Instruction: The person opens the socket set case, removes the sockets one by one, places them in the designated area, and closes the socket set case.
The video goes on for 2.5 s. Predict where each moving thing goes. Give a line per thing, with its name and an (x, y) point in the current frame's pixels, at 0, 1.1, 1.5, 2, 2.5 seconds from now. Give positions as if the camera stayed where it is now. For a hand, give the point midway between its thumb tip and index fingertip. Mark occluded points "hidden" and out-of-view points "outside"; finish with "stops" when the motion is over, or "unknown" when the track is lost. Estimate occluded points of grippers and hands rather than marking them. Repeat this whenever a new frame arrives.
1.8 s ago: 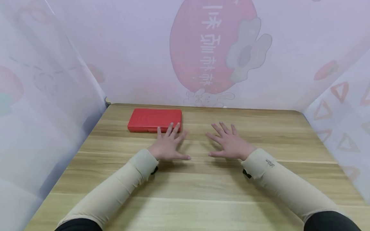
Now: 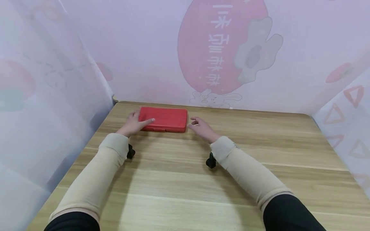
red plastic socket set case: (163, 119) (175, 125) (185, 127) (196, 131) (205, 134)
left hand: (142, 112) (147, 125) (156, 128) (167, 132) (174, 135)
right hand: (182, 121) (193, 127) (203, 130) (215, 135) (223, 138)

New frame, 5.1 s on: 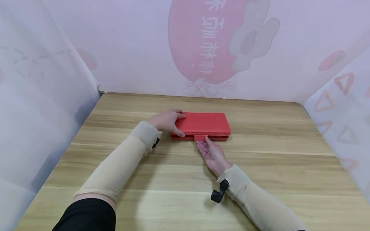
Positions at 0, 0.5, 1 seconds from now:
left hand: (178, 125) (176, 124) (176, 113)
right hand: (198, 136) (213, 135) (220, 127)

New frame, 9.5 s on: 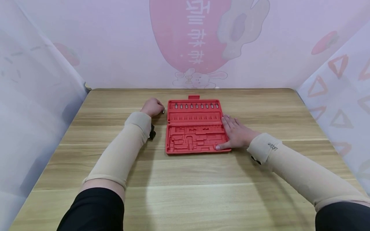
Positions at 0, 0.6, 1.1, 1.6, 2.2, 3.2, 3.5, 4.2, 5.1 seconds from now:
small silver socket: (176, 107) (176, 107) (176, 107) (176, 107) (176, 107) (176, 106) (176, 106) (175, 102) (161, 106)
left hand: (157, 108) (156, 110) (156, 111) (155, 110) (161, 101) (171, 101) (168, 104) (168, 99) (154, 102)

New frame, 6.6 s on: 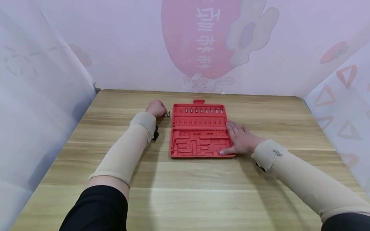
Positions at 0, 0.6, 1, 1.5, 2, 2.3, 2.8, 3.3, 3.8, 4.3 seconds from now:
small silver socket: (186, 110) (186, 110) (186, 110) (186, 110) (186, 110) (186, 110) (187, 110) (186, 109) (183, 105) (174, 106)
left hand: (157, 111) (157, 112) (156, 111) (163, 106) (173, 106) (178, 108) (180, 108) (179, 105) (176, 101) (168, 101)

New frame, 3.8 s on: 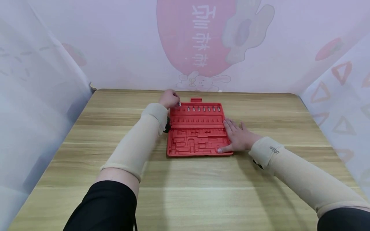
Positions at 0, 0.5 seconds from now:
small silver socket: (180, 104) (171, 105)
left hand: (173, 100) (165, 100)

